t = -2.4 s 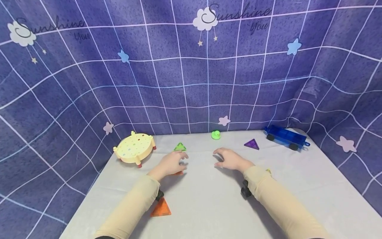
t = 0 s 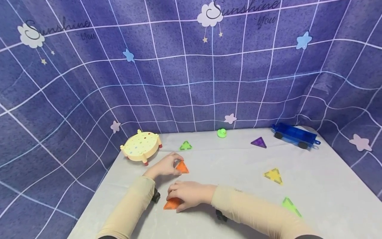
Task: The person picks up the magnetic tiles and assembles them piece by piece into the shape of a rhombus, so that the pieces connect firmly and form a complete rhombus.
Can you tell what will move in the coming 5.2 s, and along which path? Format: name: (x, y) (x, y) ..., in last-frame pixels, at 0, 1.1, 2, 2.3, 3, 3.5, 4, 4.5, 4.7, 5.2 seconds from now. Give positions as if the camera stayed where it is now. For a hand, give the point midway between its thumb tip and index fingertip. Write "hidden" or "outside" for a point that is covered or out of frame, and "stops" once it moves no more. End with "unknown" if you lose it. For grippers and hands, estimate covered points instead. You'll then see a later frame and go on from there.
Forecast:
orange triangular magnetic tile: (182, 167) (185, 167) (192, 165) (195, 165) (200, 164) (207, 164) (209, 162) (210, 162) stops
orange triangular magnetic tile: (172, 203) (211, 173) (220, 168) (220, 168) (216, 166) stops
left hand: (178, 167) (184, 168) (191, 166) (194, 166) (200, 166) (206, 167) (206, 162) stops
right hand: (168, 206) (206, 175) (217, 170) (217, 168) (214, 167) stops

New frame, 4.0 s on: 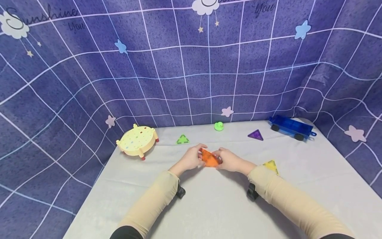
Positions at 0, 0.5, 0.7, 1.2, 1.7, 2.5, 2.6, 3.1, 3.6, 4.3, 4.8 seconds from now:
green triangular magnetic tile: (183, 140) (183, 140) (183, 140) (183, 140) (184, 141) (184, 139) (185, 139) (189, 149) (195, 160) (203, 159) (204, 158)
left hand: (203, 156) (203, 156) (204, 156) (202, 154) (182, 140) (181, 139) (182, 141) (187, 151) (192, 162) (202, 161) (203, 160)

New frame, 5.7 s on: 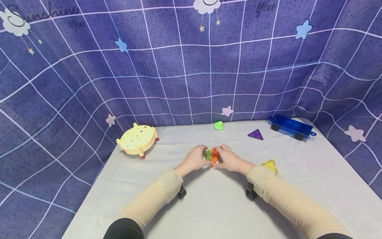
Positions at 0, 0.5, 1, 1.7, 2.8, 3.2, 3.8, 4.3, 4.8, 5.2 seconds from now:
orange triangular magnetic tile: (214, 152) (210, 153) (196, 151) (190, 150) stops
orange triangular magnetic tile: (215, 158) (210, 159) (196, 156) (191, 156) stops
green triangular magnetic tile: (208, 155) (204, 155) (190, 153) (184, 153) (182, 155) stops
yellow triangular magnetic tile: (270, 165) (270, 165) (270, 165) (267, 166) (236, 164) (222, 166) (220, 168) stops
left hand: (206, 156) (203, 157) (190, 156) (184, 155) (171, 169) (185, 180) (204, 169) (214, 166) (213, 169) (213, 169)
right hand: (210, 158) (220, 156) (236, 154) (257, 165) (232, 165) (218, 168) (219, 166) (237, 154) (239, 141) (245, 137)

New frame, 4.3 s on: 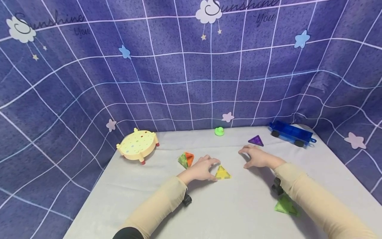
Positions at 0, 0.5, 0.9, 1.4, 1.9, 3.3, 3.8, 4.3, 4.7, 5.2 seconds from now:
purple triangular magnetic tile: (256, 141) (253, 138) (251, 142) (249, 147) (240, 153) (224, 162) stops
right hand: (237, 160) (240, 146) (245, 142) (246, 146) (235, 154) (221, 161) (219, 162) (219, 162) (222, 160) (242, 167)

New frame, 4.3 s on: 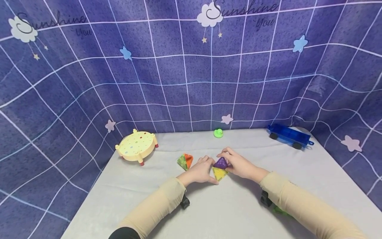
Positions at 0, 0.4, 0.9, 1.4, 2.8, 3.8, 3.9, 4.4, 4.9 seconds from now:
green triangular magnetic tile: (280, 210) (280, 210) (280, 210) (283, 205) (252, 175) (232, 172) (232, 171) (230, 170) (226, 169)
right hand: (218, 163) (221, 161) (241, 168) (277, 197) (247, 176) (226, 173) (226, 172) (223, 165) (219, 166)

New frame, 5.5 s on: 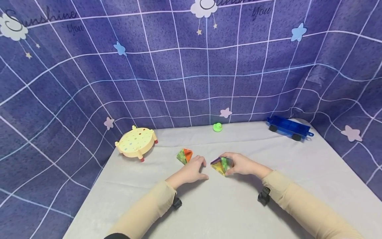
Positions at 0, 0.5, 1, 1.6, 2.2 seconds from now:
orange triangular magnetic tile: (187, 152) (187, 152) (188, 152) (201, 156) (209, 157)
orange triangular magnetic tile: (189, 157) (189, 157) (189, 158) (202, 163) (210, 164)
green triangular magnetic tile: (182, 157) (182, 157) (182, 157) (198, 159) (206, 160)
yellow triangular magnetic tile: (218, 167) (220, 166) (225, 163) (223, 162) (219, 162)
purple triangular magnetic tile: (216, 161) (218, 159) (224, 156) stops
green triangular magnetic tile: (225, 164) (228, 163) (232, 160) (228, 159) (222, 159)
left hand: (203, 173) (174, 175) (179, 158) (193, 160) (200, 161)

